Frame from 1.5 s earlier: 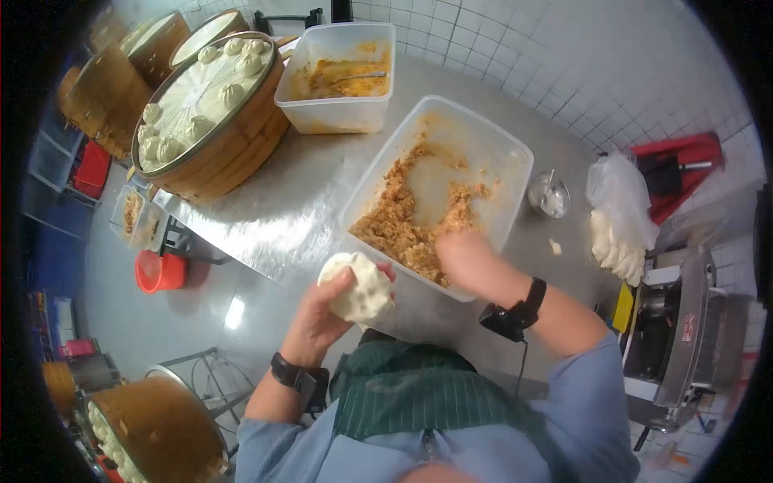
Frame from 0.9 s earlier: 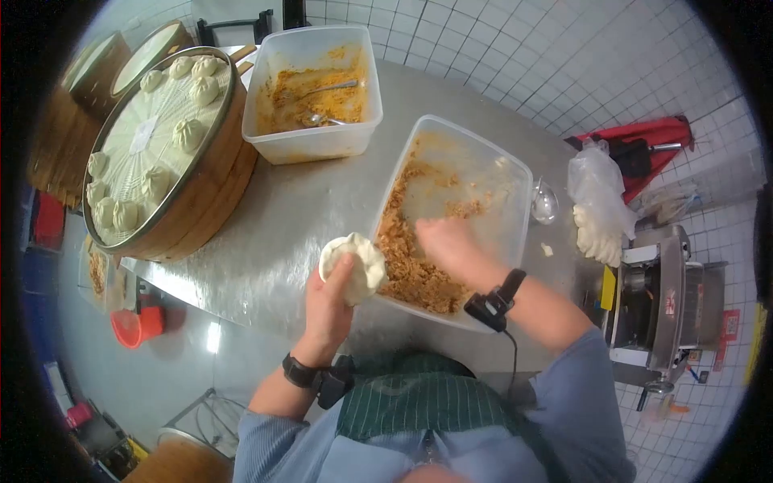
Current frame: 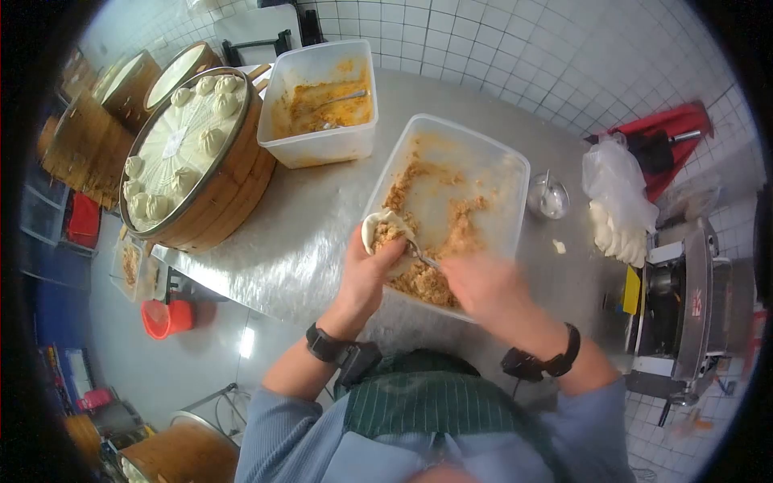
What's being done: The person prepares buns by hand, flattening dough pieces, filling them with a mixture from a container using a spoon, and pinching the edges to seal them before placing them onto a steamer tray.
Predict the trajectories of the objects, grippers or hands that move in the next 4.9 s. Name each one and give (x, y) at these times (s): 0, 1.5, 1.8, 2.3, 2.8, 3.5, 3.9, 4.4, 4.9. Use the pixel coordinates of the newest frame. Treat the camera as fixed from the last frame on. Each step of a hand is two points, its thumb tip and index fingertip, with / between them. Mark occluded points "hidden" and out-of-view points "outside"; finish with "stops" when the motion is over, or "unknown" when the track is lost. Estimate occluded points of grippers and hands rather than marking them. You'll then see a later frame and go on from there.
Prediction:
white filled dough bun: (385, 233) (364, 259) (380, 274) (421, 306) (451, 347) (439, 377) (377, 399) (251, 418) (208, 405)
metal filling spoon: (425, 260) (421, 273) hidden hidden hidden hidden hidden (456, 282) (456, 282)
left hand: (399, 238)/(390, 217) (383, 258)/(366, 234) (386, 274)/(381, 241) (427, 300)/(432, 275) (454, 337)/(458, 309) (442, 372)/(443, 343) (369, 399)/(379, 370) (237, 414)/(247, 386) (208, 402)/(212, 378)
right hand: (455, 275)/(460, 277) (455, 281)/(457, 280) (454, 282)/(450, 280) (452, 298)/(451, 288) (476, 334)/(477, 318) (466, 365)/(465, 350) (400, 390)/(397, 376) (262, 410)/(260, 401) (210, 398)/(203, 389)

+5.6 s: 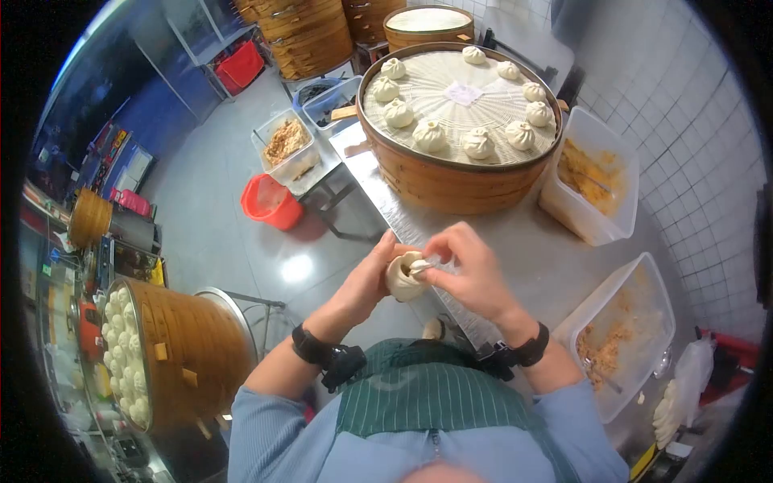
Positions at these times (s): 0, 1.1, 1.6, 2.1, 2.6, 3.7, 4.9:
white filled dough bun: (407, 277) (362, 146) (347, 75) (412, 44) (416, 58) stops
left hand: (391, 233)/(427, 254) (367, 101)/(393, 150) (349, 47)/(379, 75) (296, 86)/(323, 96) (317, 148)/(333, 162) (562, 439)/(550, 438) (625, 462)/(616, 463)
right hand: (429, 267)/(432, 256) (373, 136)/(369, 127) (345, 76)/(347, 50) (403, 54)/(413, 39) (437, 17)/(450, 4) (619, 462)/(617, 459) (670, 448)/(666, 449)

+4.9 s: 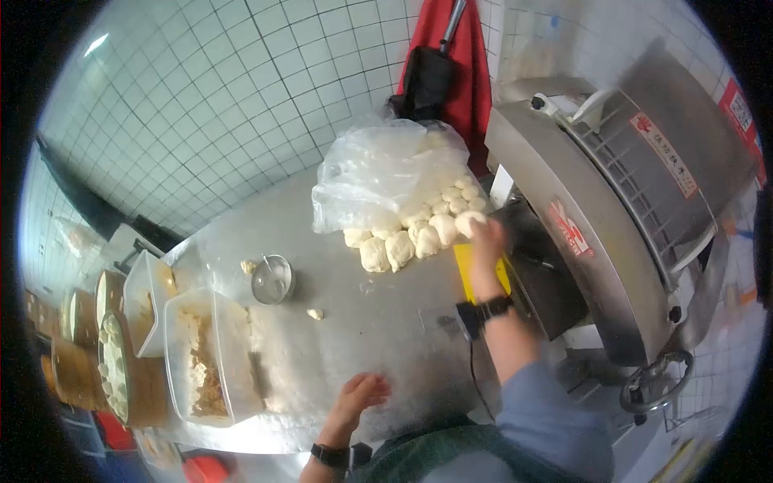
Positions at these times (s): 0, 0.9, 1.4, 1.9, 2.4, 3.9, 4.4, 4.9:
white filled dough bun: (470, 223) (321, 407) (308, 423) (307, 421) (242, 457) (156, 393) (171, 392) (166, 397)
metal filling spoon: hidden hidden hidden hidden hidden (185, 405) (174, 402) (169, 399)
left hand: (371, 375)/(381, 377) (312, 407)/(317, 402) (299, 416)/(305, 415) (283, 421)/(290, 418) (224, 450)/(239, 441) (152, 392)/(153, 384) (174, 394)/(168, 384) (169, 398)/(162, 390)
right hand: (472, 217)/(480, 219) (312, 402)/(316, 394) (316, 424)/(297, 405) (312, 406)/(308, 399) (203, 430)/(197, 418) (185, 406)/(190, 403) (176, 405)/(180, 402) (197, 412)/(204, 412)

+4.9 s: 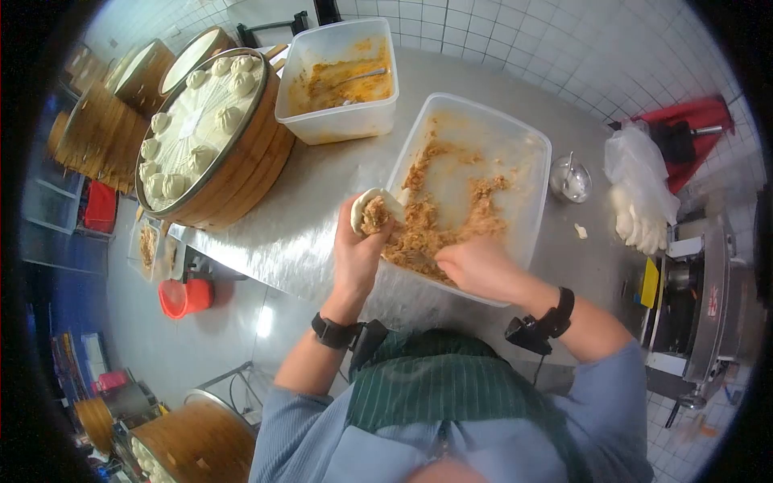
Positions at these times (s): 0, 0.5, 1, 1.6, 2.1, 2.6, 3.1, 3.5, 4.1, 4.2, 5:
white filled dough bun: (376, 213) (416, 217) (413, 216) (427, 234) (447, 252) (453, 277) (454, 281) (449, 290) (448, 277) (448, 268) (445, 262)
left hand: (390, 218)/(373, 196) (420, 207)/(423, 191) (418, 207)/(411, 194) (426, 225)/(431, 205) (449, 247)/(453, 223) (461, 277)/(465, 248) (461, 269)/(468, 251) (457, 285)/(465, 266) (451, 278)/(462, 253) (443, 261)/(454, 237) (436, 253)/(449, 232)
right hand: (443, 265)/(445, 267) (501, 248)/(493, 233) (504, 277)/(499, 263) (490, 268)/(486, 264) (481, 252)/(478, 241) (476, 261)/(477, 250) (474, 269)/(475, 254) (461, 274)/(461, 258) (462, 270)/(464, 258) (467, 264)/(469, 252) (470, 261)/(466, 249)

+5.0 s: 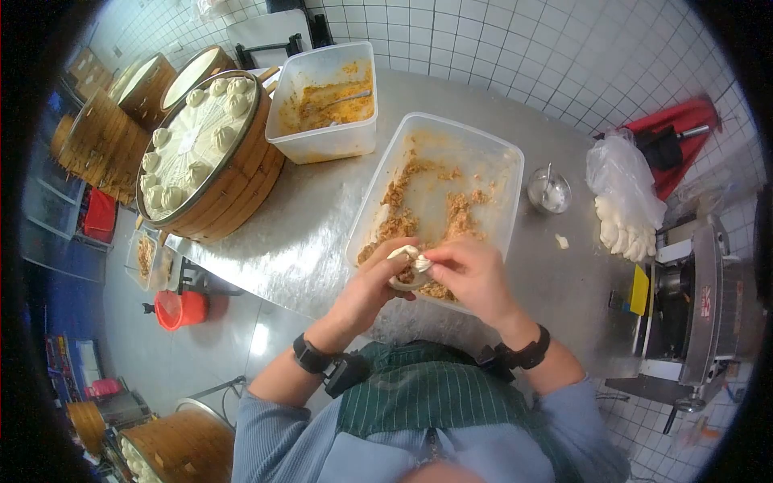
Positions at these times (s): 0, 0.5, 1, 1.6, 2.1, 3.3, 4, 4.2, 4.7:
white filled dough bun: (409, 268) (413, 274) (413, 269) (408, 273) (400, 283) (380, 297) (198, 250) (154, 229) (153, 245)
left hand: (401, 259)/(415, 240) (402, 262)/(417, 240) (414, 266)/(425, 246) (408, 255)/(420, 255) (398, 220)/(418, 258) (365, 232)/(398, 277) (179, 218)/(210, 228) (144, 211)/(169, 195) (143, 230)/(168, 220)
right hand: (433, 267)/(429, 255) (430, 271)/(430, 261) (425, 265)/(426, 254) (416, 268)/(417, 257) (423, 270)/(420, 255) (404, 298)/(398, 291) (173, 246)/(167, 219) (149, 246)/(134, 218) (149, 259)/(136, 237)

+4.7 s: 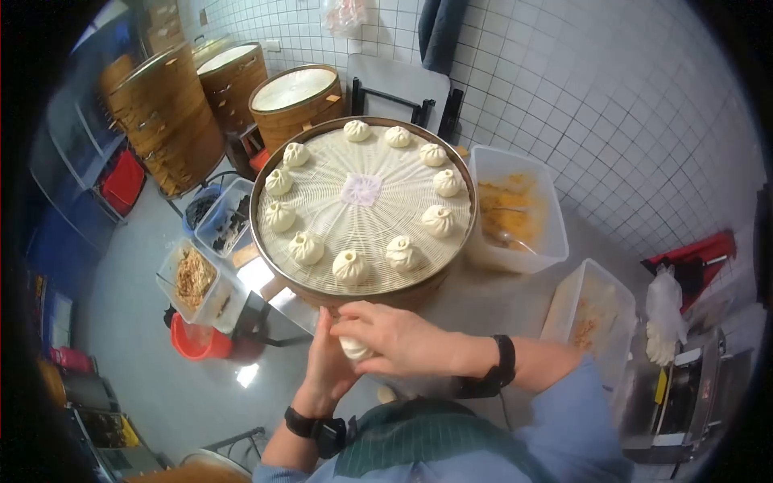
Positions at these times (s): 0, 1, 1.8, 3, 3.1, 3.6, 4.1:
white filled dough bun: (355, 343) (230, 304) (239, 294) (267, 318) (265, 319) (267, 321) (261, 323)
left hand: (318, 307)/(364, 305) (205, 286)/(232, 281) (216, 275)/(244, 270) (239, 296)/(274, 296) (239, 297)/(272, 297) (240, 298)/(273, 296) (234, 304)/(266, 299)
right hand: (361, 367)/(335, 330) (382, 174)/(389, 158) (453, 152)/(452, 148) (468, 167)/(461, 164) (470, 171)/(463, 167) (414, 226)/(405, 222) (331, 242)/(324, 234)

